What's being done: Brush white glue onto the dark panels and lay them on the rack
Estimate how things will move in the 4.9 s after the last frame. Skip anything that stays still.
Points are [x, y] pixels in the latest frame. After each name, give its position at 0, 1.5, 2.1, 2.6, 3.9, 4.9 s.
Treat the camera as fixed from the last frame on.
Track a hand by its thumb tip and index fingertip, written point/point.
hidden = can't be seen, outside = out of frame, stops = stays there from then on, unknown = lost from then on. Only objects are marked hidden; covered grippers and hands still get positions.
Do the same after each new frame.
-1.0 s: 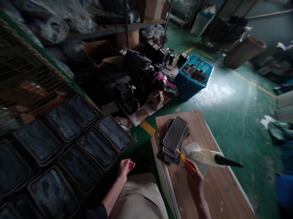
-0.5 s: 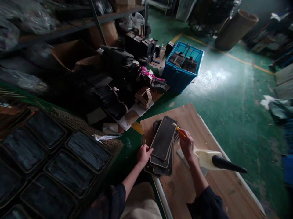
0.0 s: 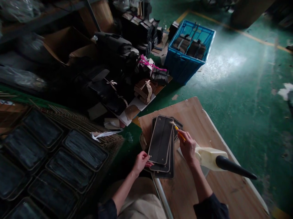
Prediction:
yellow-handled glue brush: [179, 131] [170, 125] [159, 159] [167, 122] [157, 162] [168, 125]
right hand: [180, 135]/[178, 131] [172, 128]/[169, 125] [162, 160]/[159, 159] [167, 125]/[165, 122] [160, 165]/[156, 164] [170, 129]/[169, 126]

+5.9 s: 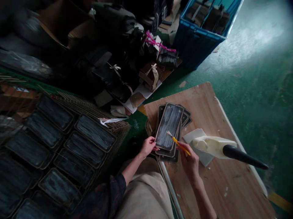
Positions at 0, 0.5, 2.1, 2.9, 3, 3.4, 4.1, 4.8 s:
yellow-handled glue brush: [179, 144] [165, 144] hidden hidden hidden [200, 176] [208, 155] [210, 169]
dark rounded rectangular panel: [169, 127] [169, 126] [75, 144] [75, 152] [79, 150] stops
left hand: [158, 142]/[156, 142] [158, 142]/[156, 141] [18, 200]/[28, 192] [72, 176]/[74, 179] [78, 173]/[76, 178] [100, 174]/[98, 176] [159, 155]/[157, 157] [164, 155]/[162, 158]
right hand: [179, 149]/[177, 144] [167, 149]/[164, 145] unknown

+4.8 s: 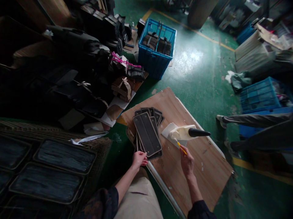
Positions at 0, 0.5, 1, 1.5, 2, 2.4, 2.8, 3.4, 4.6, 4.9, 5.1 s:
yellow-handled glue brush: [181, 148] [183, 145] [182, 146] [178, 142] [158, 130] [147, 120] [151, 153] [143, 132] [136, 120] [139, 144] [141, 156]
left hand: [147, 152]/[146, 155] [149, 151]/[146, 155] [147, 152]/[144, 156] [144, 150]/[139, 152] [140, 150]/[138, 151] [138, 151]/[137, 152] [138, 150]/[137, 151] [137, 151]/[136, 151] [136, 152]/[136, 150] stops
right hand: [181, 149]/[181, 146] [186, 145]/[184, 145] [186, 146]/[183, 148] [177, 145]/[177, 143] [158, 134]/[158, 131] [149, 124]/[147, 121] [155, 157]/[150, 154] [146, 136]/[143, 133] [139, 124]/[137, 123] [143, 148]/[138, 147] [145, 159]/[140, 158]

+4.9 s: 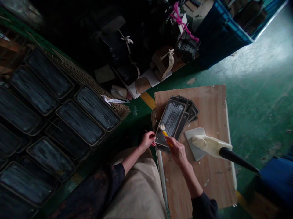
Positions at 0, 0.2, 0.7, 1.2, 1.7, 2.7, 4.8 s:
yellow-handled glue brush: [166, 136] [164, 149] [169, 146] [185, 139] [182, 111] [182, 130] hidden
dark rounded rectangular panel: [170, 123] [170, 123] [170, 122] [171, 123] [171, 123] [172, 123] [123, 138]
left hand: [156, 138]/[156, 136] [156, 139]/[157, 137] [156, 139]/[157, 137] [158, 138]/[157, 137] [157, 138]/[157, 137] [157, 140]/[158, 138] [100, 167]/[112, 143]
right hand: [169, 143]/[165, 138] [168, 155]/[163, 150] [175, 150]/[172, 146] [187, 142]/[186, 138] [184, 117]/[182, 113] [184, 136]/[183, 132] unknown

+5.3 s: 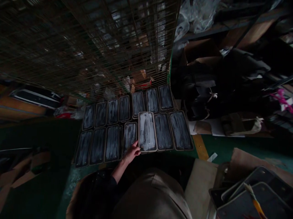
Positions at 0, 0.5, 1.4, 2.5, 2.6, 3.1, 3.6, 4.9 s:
yellow-handled glue brush: hidden [243, 203] outside outside outside outside [284, 214] [276, 207]
dark rounded rectangular panel: [175, 149] [143, 136] [150, 137] stops
dark rounded rectangular panel: [256, 207] [256, 207] [251, 213] [254, 203] stops

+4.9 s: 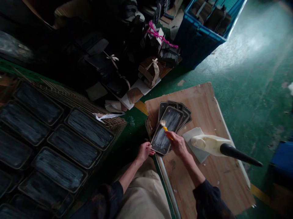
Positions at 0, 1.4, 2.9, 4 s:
yellow-handled glue brush: [167, 131] [187, 128] [181, 121] [180, 139]
right hand: [168, 136]/[165, 133] [189, 130]/[186, 128] [183, 125]/[181, 122] [181, 142]/[179, 140]

